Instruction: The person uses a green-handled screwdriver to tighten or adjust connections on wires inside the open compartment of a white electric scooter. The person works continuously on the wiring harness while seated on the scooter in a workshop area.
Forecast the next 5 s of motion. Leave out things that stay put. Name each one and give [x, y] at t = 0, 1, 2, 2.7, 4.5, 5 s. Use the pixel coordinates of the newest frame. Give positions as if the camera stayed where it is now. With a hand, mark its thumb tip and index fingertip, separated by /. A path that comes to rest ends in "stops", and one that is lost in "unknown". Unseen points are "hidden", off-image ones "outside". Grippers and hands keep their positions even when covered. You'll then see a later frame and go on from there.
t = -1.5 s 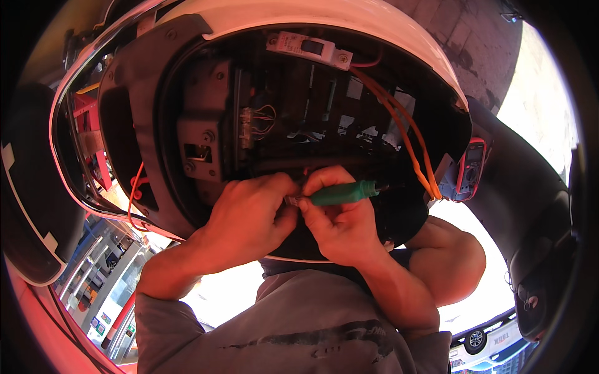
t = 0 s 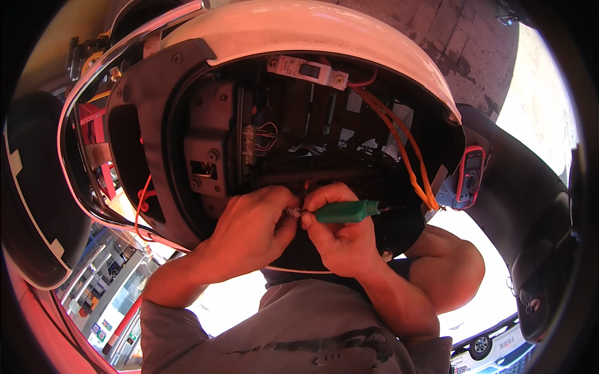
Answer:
green-handled screwdriver: [343, 212] [343, 215] [340, 216] [340, 210] [326, 220] [329, 209]

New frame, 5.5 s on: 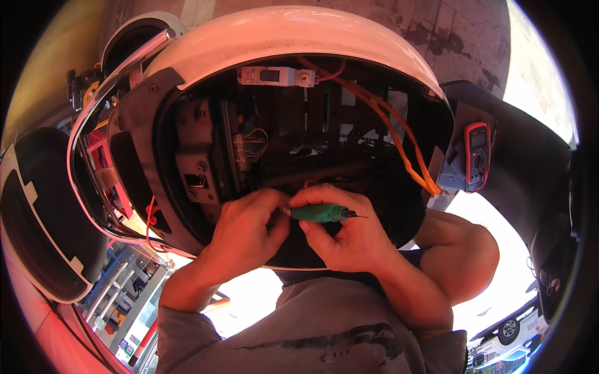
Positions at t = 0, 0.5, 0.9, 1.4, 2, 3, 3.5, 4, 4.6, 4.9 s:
green-handled screwdriver: [319, 213] [321, 213] [320, 210] [323, 207] [330, 209] [334, 161] [309, 139] [312, 127] [316, 130] [318, 130]
small white wire connector: [285, 211] [288, 211] [288, 209] [289, 209] [294, 215] [298, 184] [286, 169] [285, 160] [290, 167] [288, 167]
left hand: [284, 216]/[285, 206] [286, 218]/[287, 208] [287, 216]/[288, 203] [287, 217]/[288, 204] [287, 223]/[288, 212] [282, 188]/[287, 183] [276, 178]/[278, 171] [280, 167]/[274, 159] [283, 173]/[280, 166] [280, 174]/[278, 168]
right hand: [306, 224]/[296, 205] [306, 226]/[297, 205] [308, 224]/[298, 201] [309, 220]/[300, 199] [307, 222]/[302, 204] [299, 187]/[300, 173] [287, 168]/[284, 159] [285, 157]/[283, 149] [290, 159]/[290, 153] [290, 160]/[290, 153]

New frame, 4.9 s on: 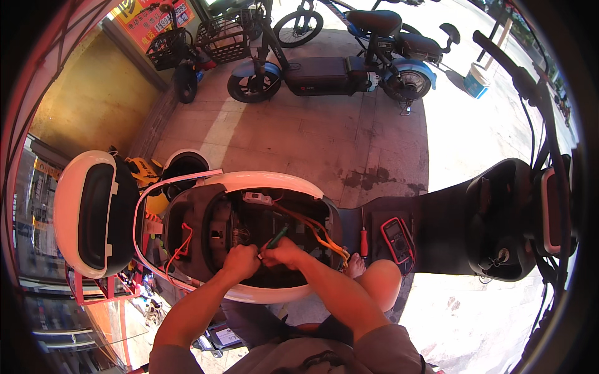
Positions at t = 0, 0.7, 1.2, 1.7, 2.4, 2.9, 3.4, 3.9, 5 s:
green-handled screwdriver: [277, 237] [278, 239] [278, 242] [290, 253] [282, 261] [281, 260] [279, 260] [282, 254] [280, 256]
left hand: [254, 259]/[253, 257] [257, 260]/[256, 257] [263, 260]/[259, 256] [262, 266]/[260, 261] [255, 270]/[254, 262] stops
right hand: [261, 254]/[261, 251] [262, 255]/[262, 252] [263, 254]/[264, 250] [276, 259]/[276, 247] [271, 267]/[269, 253] [268, 266]/[265, 256] [264, 267]/[263, 255] [267, 261]/[268, 253] [263, 264]/[266, 257]

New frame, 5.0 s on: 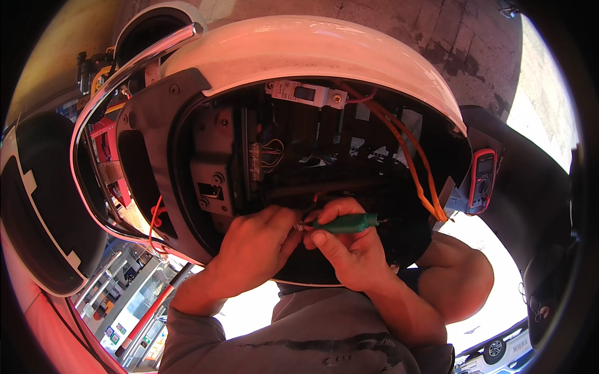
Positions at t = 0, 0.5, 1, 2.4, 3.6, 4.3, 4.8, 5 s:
green-handled screwdriver: [347, 223] [357, 215] [339, 216] [343, 215] [336, 218] [340, 213] [349, 209] [349, 209]
right hand: [312, 238]/[318, 222] [322, 227]/[331, 207] [312, 233]/[319, 210] [313, 232]/[321, 209] [310, 231]/[316, 214] [313, 227]/[318, 209] [316, 223]/[324, 204] [314, 227]/[322, 205]

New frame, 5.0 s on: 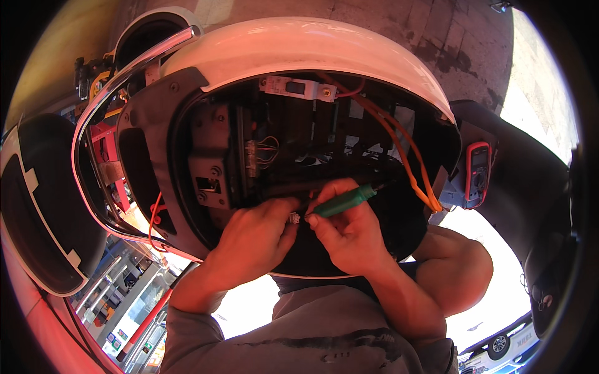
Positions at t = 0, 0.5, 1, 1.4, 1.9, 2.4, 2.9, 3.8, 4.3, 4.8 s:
green-handled screwdriver: [343, 202] [336, 207] [335, 208] [335, 208] [332, 210] [330, 214] [331, 209] [333, 217] stops
left hand: [293, 226]/[293, 207] [294, 226]/[289, 216] stops
right hand: [310, 221]/[317, 198] [305, 220]/[312, 203] [304, 220]/[310, 203] [304, 222]/[310, 204] [304, 218]/[309, 207] [305, 219]/[309, 208] [303, 224]/[308, 207] [301, 220]/[308, 211] stops

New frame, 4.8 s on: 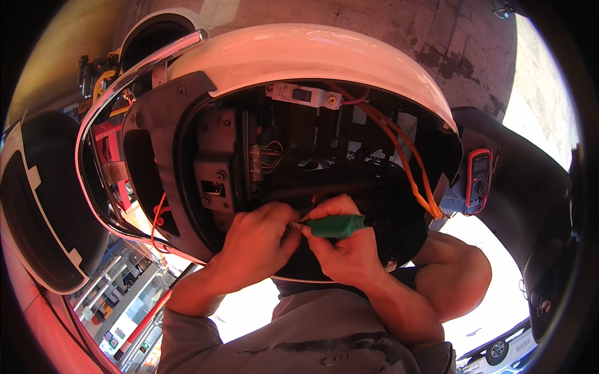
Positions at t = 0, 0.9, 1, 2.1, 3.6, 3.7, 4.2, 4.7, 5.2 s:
green-handled screwdriver: [335, 226] [333, 220] [333, 221] [336, 224] [337, 235] [337, 236] [338, 241] [337, 243] [334, 248]
right hand: [304, 230]/[312, 219] [307, 226]/[314, 215] [307, 226]/[314, 214] [304, 227]/[314, 218] [307, 240]/[317, 225] [307, 240]/[316, 226] [309, 246]/[318, 229] [308, 247]/[317, 232] [311, 250]/[312, 232]

